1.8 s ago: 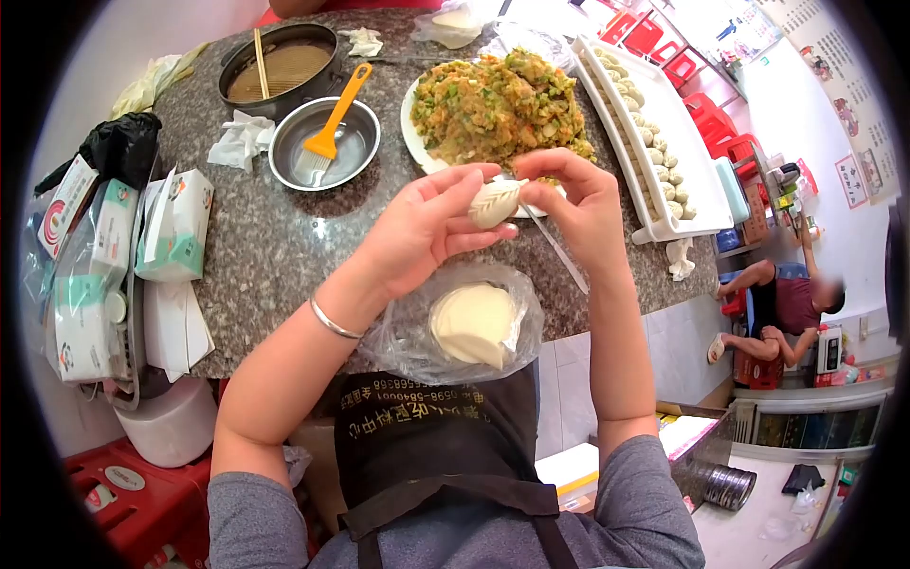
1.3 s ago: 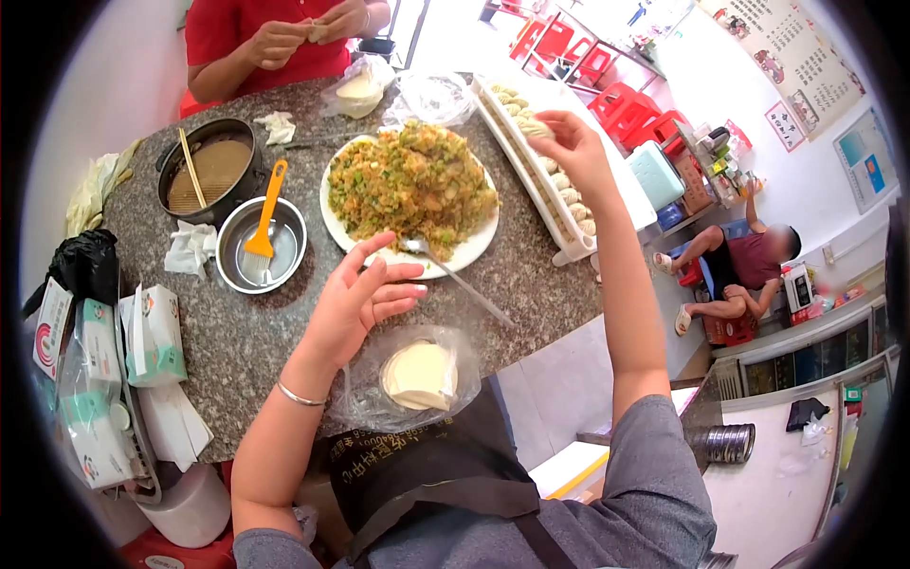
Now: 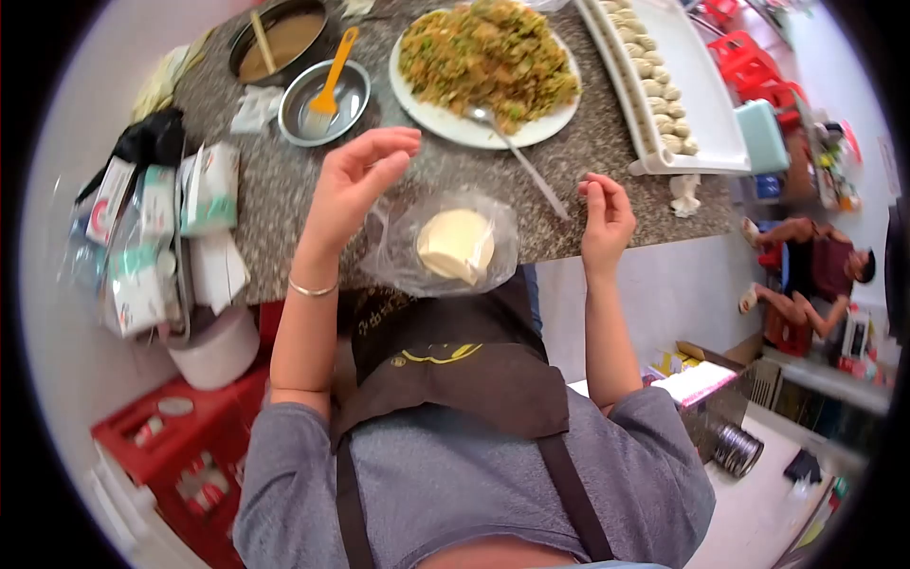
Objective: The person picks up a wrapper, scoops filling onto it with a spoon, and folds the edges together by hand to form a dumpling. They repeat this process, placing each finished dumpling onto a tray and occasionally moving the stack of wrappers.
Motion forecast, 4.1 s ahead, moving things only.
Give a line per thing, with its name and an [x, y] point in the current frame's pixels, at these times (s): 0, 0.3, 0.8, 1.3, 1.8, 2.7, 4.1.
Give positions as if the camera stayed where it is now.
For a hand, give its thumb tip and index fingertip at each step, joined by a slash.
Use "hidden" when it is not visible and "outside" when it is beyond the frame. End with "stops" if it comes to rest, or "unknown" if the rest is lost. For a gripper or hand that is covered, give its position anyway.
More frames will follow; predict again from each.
round dumpling wrapper: hidden hidden [468, 251] [472, 230] [477, 206] [399, 176] [455, 148]
left hand: [404, 163]/[414, 144] [456, 266]/[454, 229] [454, 280]/[453, 261] unknown
right hand: [593, 186]/[588, 176] [588, 191]/[582, 182] [577, 199]/[572, 192] [580, 199]/[573, 190] [502, 222]/[490, 209] [522, 186]/[528, 157] [545, 190]/[534, 170]

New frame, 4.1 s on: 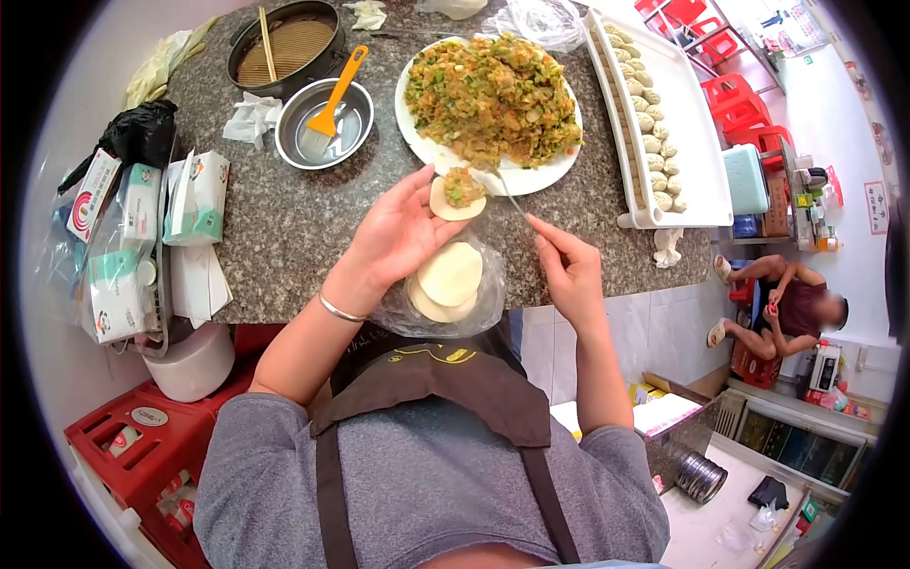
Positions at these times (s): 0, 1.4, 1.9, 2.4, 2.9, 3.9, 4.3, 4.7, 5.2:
round dumpling wrapper: [458, 195] [421, 184] [465, 140] [474, 156] [466, 153] [473, 167] stops
metal spoon: [509, 195] [515, 197] [527, 178] hidden hidden hidden hidden hidden hidden
left hand: [424, 167]/[465, 173] [424, 190]/[427, 167] [461, 149]/[464, 116] [463, 174]/[468, 150] [451, 166]/[458, 148] [457, 176]/[464, 161] stops
right hand: [540, 243]/[531, 222] [545, 239]/[537, 217] [550, 201]/[547, 180] [494, 166]/[492, 153] [484, 162]/[488, 156] [486, 159]/[490, 157] [490, 161]/[490, 161] [481, 163]/[488, 157] [484, 159]/[490, 153]

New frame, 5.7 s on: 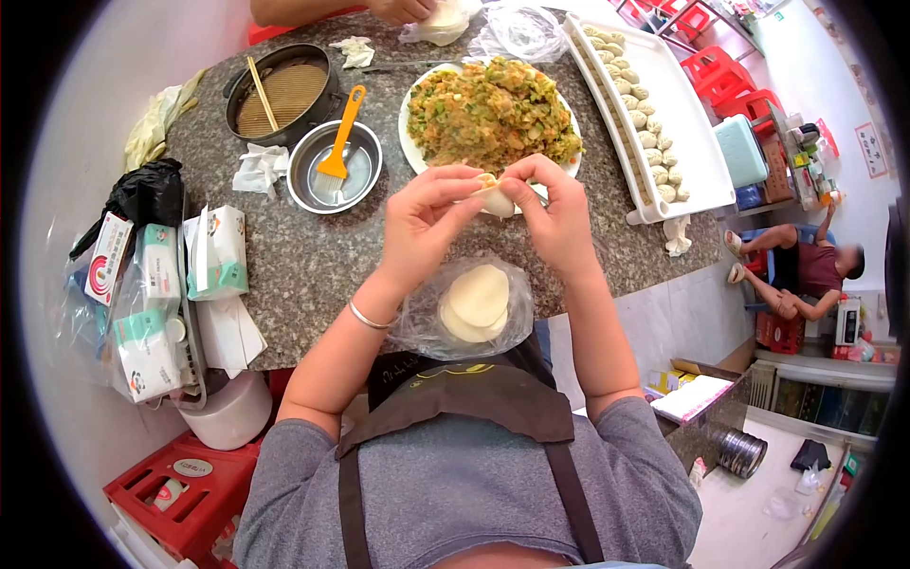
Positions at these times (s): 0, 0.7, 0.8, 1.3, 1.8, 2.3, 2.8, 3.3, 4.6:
round dumpling wrapper: [493, 196] [492, 201] [495, 200] [489, 203] [493, 205] [495, 208] [482, 212] [475, 204] [514, 218]
right hand: [504, 188]/[506, 185] [498, 189]/[502, 184] [504, 187]/[507, 182] [496, 193]/[498, 188] [501, 188]/[503, 184] [502, 188]/[504, 185] [489, 195]/[493, 189] [484, 187]/[489, 182] [512, 241]/[506, 197]

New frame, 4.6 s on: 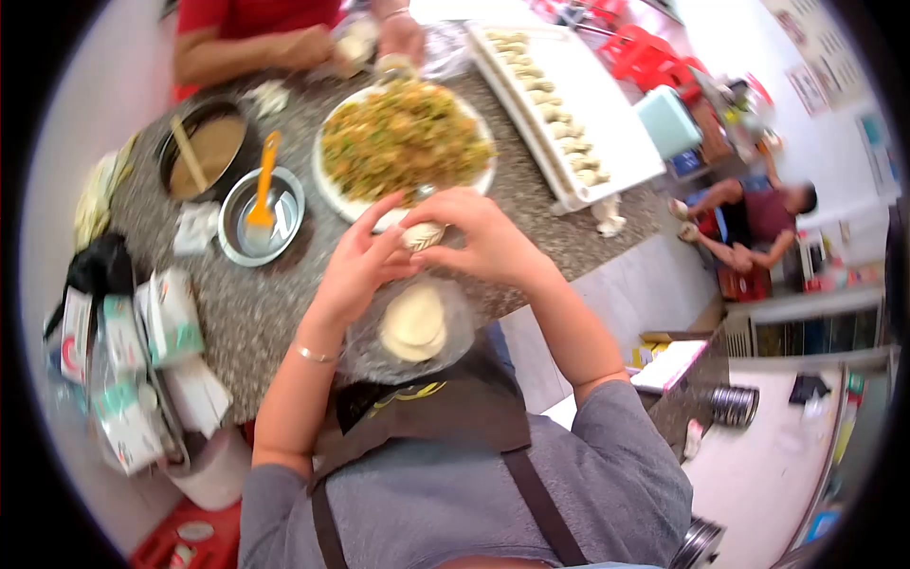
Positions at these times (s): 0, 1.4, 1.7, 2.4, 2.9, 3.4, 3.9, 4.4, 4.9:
round dumpling wrapper: [422, 236] [608, 174] stops
round dumpling wrapper: [415, 313] [417, 313] [415, 319] [355, 273] [383, 266] [390, 246] [384, 248] [375, 248] [371, 244]
metal spoon: [427, 193] [427, 193] [427, 193] [452, 217] [455, 207] [426, 238] [421, 227] [414, 236] [410, 252]
left hand: [398, 226]/[400, 201] [408, 310]/[397, 291] [415, 347]/[411, 308] [330, 261]/[339, 246] [350, 253]/[374, 244] [357, 229]/[391, 217] [342, 234]/[384, 227] [332, 235]/[375, 227] [333, 235]/[367, 221]
right hand: [429, 257]/[416, 217] [448, 297]/[445, 287] [437, 301]/[443, 289] [489, 234]/[484, 214] [500, 231]/[486, 215] [479, 267]/[464, 248] [466, 249]/[454, 233] [457, 256]/[446, 241] [458, 273]/[447, 259]

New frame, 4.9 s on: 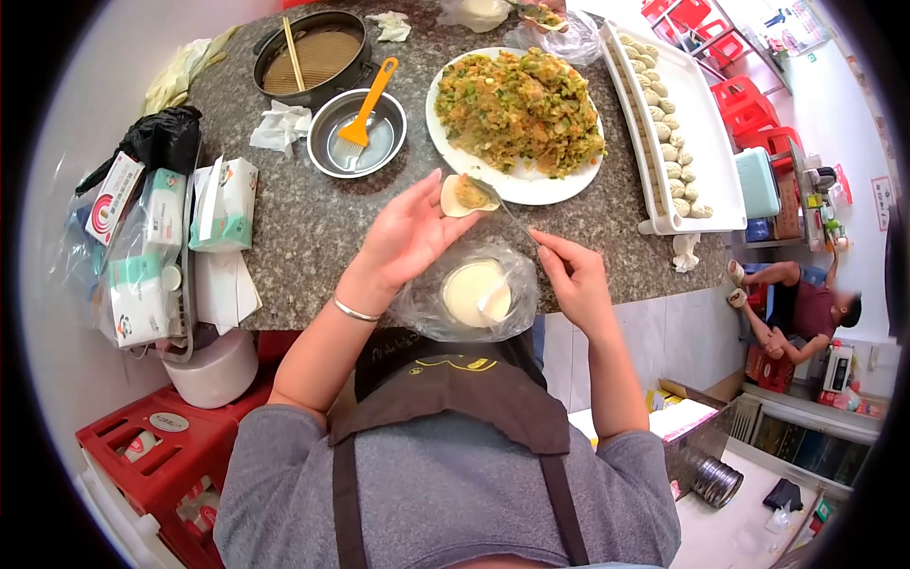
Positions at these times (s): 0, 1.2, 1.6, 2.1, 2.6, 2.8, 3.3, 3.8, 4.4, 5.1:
round dumpling wrapper: [468, 195] [454, 200] [457, 203] [449, 203] [495, 166] [519, 160] [522, 184] stops
metal spoon: [510, 215] [499, 225] [508, 219] [495, 222] [554, 185] [562, 190] [551, 175] [539, 158] stops
left hand: [434, 172]/[471, 172] [425, 181]/[462, 180] [421, 186]/[456, 185] [412, 184]/[450, 183] [507, 198]/[506, 142] [519, 173]/[519, 134] [519, 206]/[526, 155] [517, 199]/[528, 180] stops
right hand: [543, 253]/[536, 236] [539, 260]/[530, 239] [538, 263]/[531, 244] [530, 265]/[521, 243] [572, 212]/[574, 195] [567, 203]/[573, 184] [550, 211]/[552, 191] [546, 191]/[542, 184] [544, 188]/[540, 187] [543, 184]/[542, 181]

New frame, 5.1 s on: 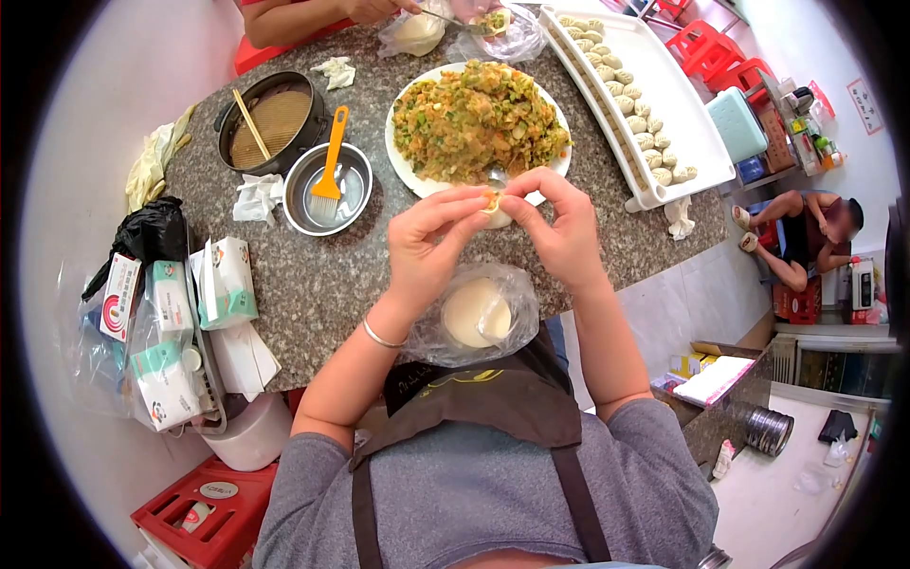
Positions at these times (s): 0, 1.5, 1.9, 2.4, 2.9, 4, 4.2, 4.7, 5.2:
left hand: [482, 222]/[485, 200] [464, 206]/[467, 200] [476, 215]/[466, 180] [477, 218]/[480, 191] [474, 213]/[463, 189] [478, 221]/[478, 204] [478, 215]/[484, 202] [474, 213]/[469, 195] [474, 216]/[475, 203]

